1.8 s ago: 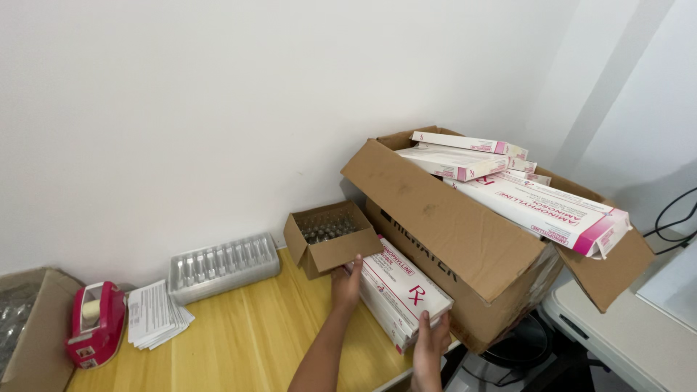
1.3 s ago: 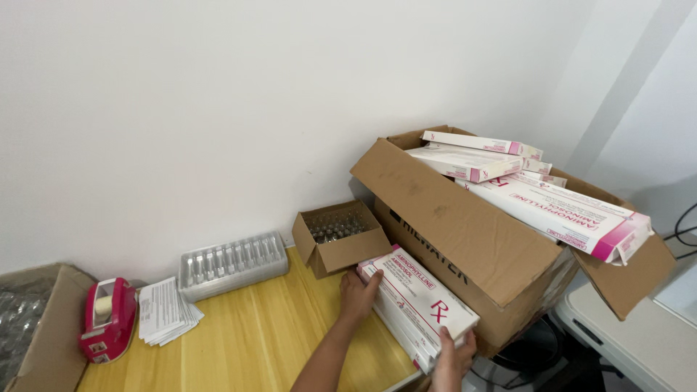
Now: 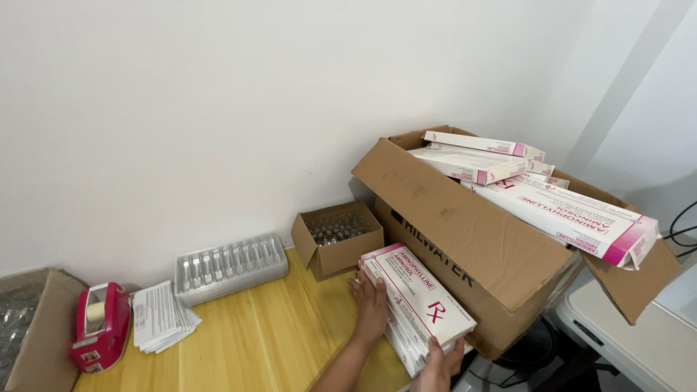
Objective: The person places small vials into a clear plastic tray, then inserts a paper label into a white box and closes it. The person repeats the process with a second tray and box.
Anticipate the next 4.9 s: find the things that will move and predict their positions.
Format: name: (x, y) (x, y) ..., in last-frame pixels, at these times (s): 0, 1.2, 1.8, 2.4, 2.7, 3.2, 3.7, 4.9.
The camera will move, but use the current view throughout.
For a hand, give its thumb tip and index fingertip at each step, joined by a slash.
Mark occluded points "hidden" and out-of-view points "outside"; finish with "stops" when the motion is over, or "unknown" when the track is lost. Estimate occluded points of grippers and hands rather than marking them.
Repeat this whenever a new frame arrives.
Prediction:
stack of white and pink medicine boxes: (416, 304) (391, 286) stops
white and pink medicine box: (564, 217) (564, 217) (670, 252) (232, 304) (205, 325) (205, 350) (185, 367) outside
clear plastic tray: (230, 261) (230, 261) (230, 261) (230, 261) (230, 261) (230, 261) (230, 261) (216, 257)
left hand: (378, 277)/(357, 270) (540, 241)/(505, 175) (552, 293)/(478, 199) (262, 338)/(252, 260) (257, 342)/(259, 278) (257, 362)/(255, 306) (243, 369)/(240, 307) (233, 320)/(216, 285)
right hand: (435, 339)/(462, 336) (607, 275)/(660, 234) outside (278, 245)/(264, 255) (260, 261)/(253, 266) (260, 287)/(259, 276) (254, 304)/(255, 299) (249, 256)/(241, 255)

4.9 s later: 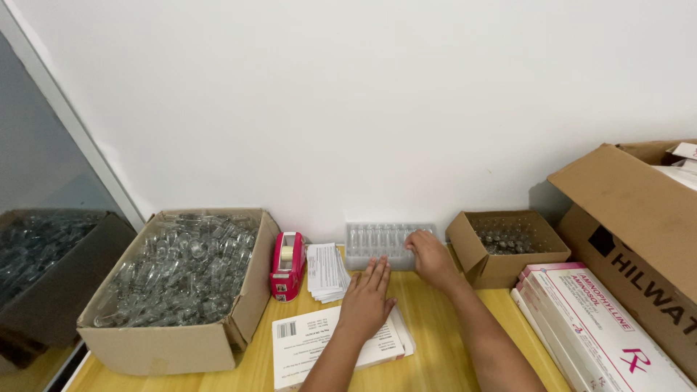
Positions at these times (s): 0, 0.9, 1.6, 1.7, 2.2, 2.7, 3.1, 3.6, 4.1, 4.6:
white and pink medicine box: (338, 342) (338, 342) (324, 345) (310, 343) (304, 338) stops
clear plastic tray: (389, 237) (435, 264) (443, 335) (434, 345) (454, 346) (452, 354) (452, 356) (448, 353) (439, 360) (449, 347)
small glass vial: hidden hidden hidden hidden hidden hidden (531, 236) (444, 285) (420, 349) (409, 343)
left hand: (396, 301)/(387, 263) (416, 297)/(414, 269) (377, 363)/(383, 283) (369, 354)/(369, 280) (430, 334)/(430, 302) (437, 342)/(428, 312) (433, 339)/(424, 313) (413, 315)/(417, 301) (397, 342)/(392, 332) (390, 320)/(392, 320)
right hand: (419, 245)/(412, 242) (475, 269)/(465, 267) (472, 294)/(469, 284) (467, 310)/(463, 298) (483, 302)/(488, 301) (534, 246)/(538, 241) (542, 226)/(538, 222) (469, 272)/(466, 270) (423, 332)/(421, 334) (406, 346)/(401, 329)

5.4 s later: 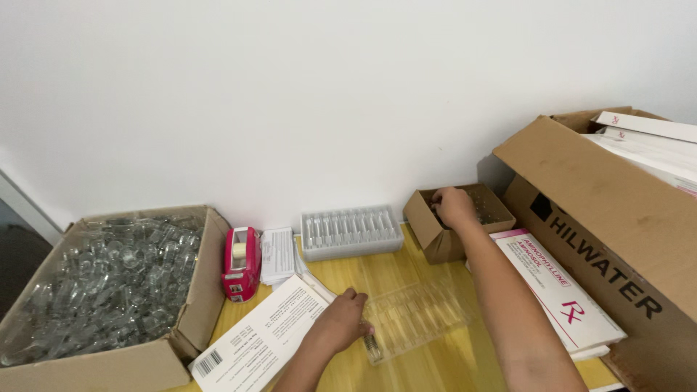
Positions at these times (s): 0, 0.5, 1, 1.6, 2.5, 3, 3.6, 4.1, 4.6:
small glass vial: hidden (433, 199) (378, 315) (375, 328) stops
small glass vial: hidden hidden hidden hidden (439, 199) (385, 316) (380, 320) (382, 332) (382, 332)
left hand: (370, 331)/(362, 300) (364, 322)/(362, 293) (365, 313)/(363, 287) (379, 330)/(363, 278) (369, 300)/(367, 286) (369, 312)/(369, 300) (384, 331)/(374, 303) (381, 333)/(371, 305) (387, 303)/(379, 296)
right hand: (435, 205)/(436, 199) (456, 186)/(454, 188) (381, 289)/(380, 291) (381, 282)/(380, 276) (455, 188)/(457, 184) (396, 281)/(392, 281) (378, 299)/(377, 292) (444, 222)/(447, 220) (449, 211)/(446, 210)

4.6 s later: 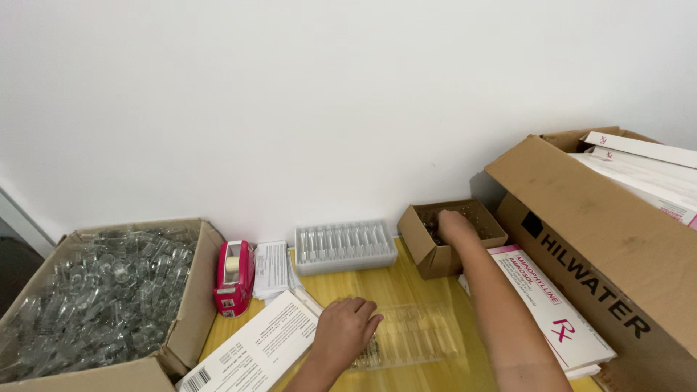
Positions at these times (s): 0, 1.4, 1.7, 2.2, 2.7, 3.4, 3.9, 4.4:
left hand: (379, 318)/(371, 312) (379, 337)/(375, 321) (381, 354)/(376, 332) (380, 351)/(377, 332) (408, 288)/(403, 285) (453, 222)/(453, 223) (449, 219)/(447, 222) (449, 219)/(449, 220)
right hand: (443, 224)/(440, 223) (383, 315)/(377, 310) (381, 322)/(379, 317) (385, 307)/(384, 301) (476, 227)/(476, 226) (472, 226)/(474, 222) (469, 228)/(471, 221) (477, 220)/(480, 218)

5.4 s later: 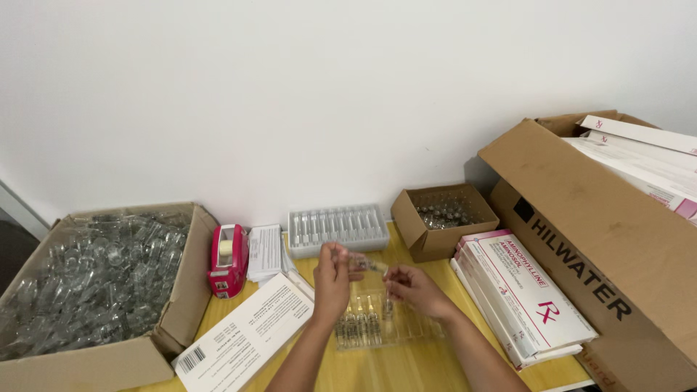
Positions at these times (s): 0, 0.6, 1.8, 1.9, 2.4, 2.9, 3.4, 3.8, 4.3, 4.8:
clear plastic tray: (387, 321) (387, 321) (382, 317) (384, 317) (414, 307) stops
small glass vial: (388, 306) (390, 326) stops
small glass vial: (370, 265) (371, 291) (387, 323) (397, 324) stops
small glass vial: hidden hidden hidden hidden hidden hidden (444, 208) (448, 197) (420, 274) (403, 320)
small glass vial: hidden hidden hidden hidden hidden hidden hidden (416, 221) (380, 282) (380, 289)
left hand: (344, 251)/(349, 255) (356, 271)/(355, 274) (384, 331)/(374, 292) (384, 331)/(374, 292) (431, 234)/(428, 223) (425, 202)/(426, 203) (429, 192)/(429, 191) (396, 202)/(397, 205) (366, 262)/(370, 261) (366, 268)/(370, 270)
right hand: (388, 282)/(386, 281) (386, 292)/(385, 279) (391, 322)/(394, 318) (406, 294)/(408, 290) (442, 201)/(444, 195) (451, 200)/(446, 203) (452, 197)/(449, 195) (464, 184)/(463, 176) (422, 250)/(416, 241) (400, 297)/(399, 289)

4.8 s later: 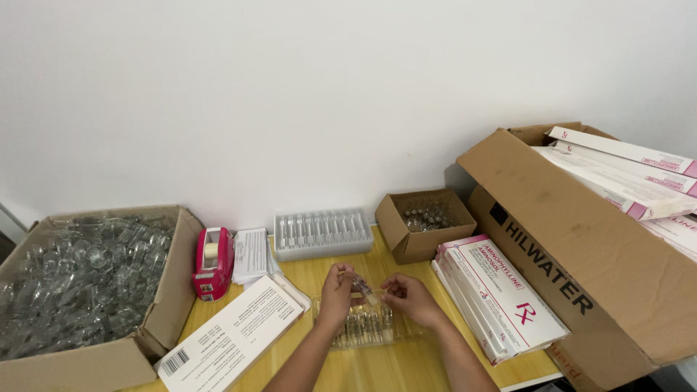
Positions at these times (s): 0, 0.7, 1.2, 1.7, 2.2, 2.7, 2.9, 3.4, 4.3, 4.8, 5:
clear plastic tray: (368, 323) (368, 323) (365, 318) (366, 315) (366, 316) (396, 299) stops
small glass vial: (364, 290) (388, 292) (392, 319) stops
small glass vial: hidden hidden hidden hidden hidden hidden hidden hidden (407, 304) (402, 319) (401, 329)
small glass vial: hidden hidden hidden hidden hidden hidden hidden hidden (365, 287) (375, 293) (384, 297)
left hand: (350, 269)/(354, 271) (380, 286)/(375, 280) (389, 325)/(379, 284) (391, 321)/(383, 286) (395, 305)/(394, 292) (400, 218)/(399, 216) (403, 199)/(404, 200) (403, 194)/(405, 195) (355, 265)/(359, 268) (363, 271)/(367, 273) (371, 275)/(372, 276)
right hand: (383, 297)/(383, 289) (392, 310)/(398, 294) (392, 328)/(399, 314) (401, 311)/(402, 308) (445, 211)/(443, 211) (451, 218)/(448, 214) (455, 210)/(451, 212) (453, 206)/(448, 206) (409, 287)/(401, 278) (403, 297)/(400, 289) (392, 313)/(393, 298)

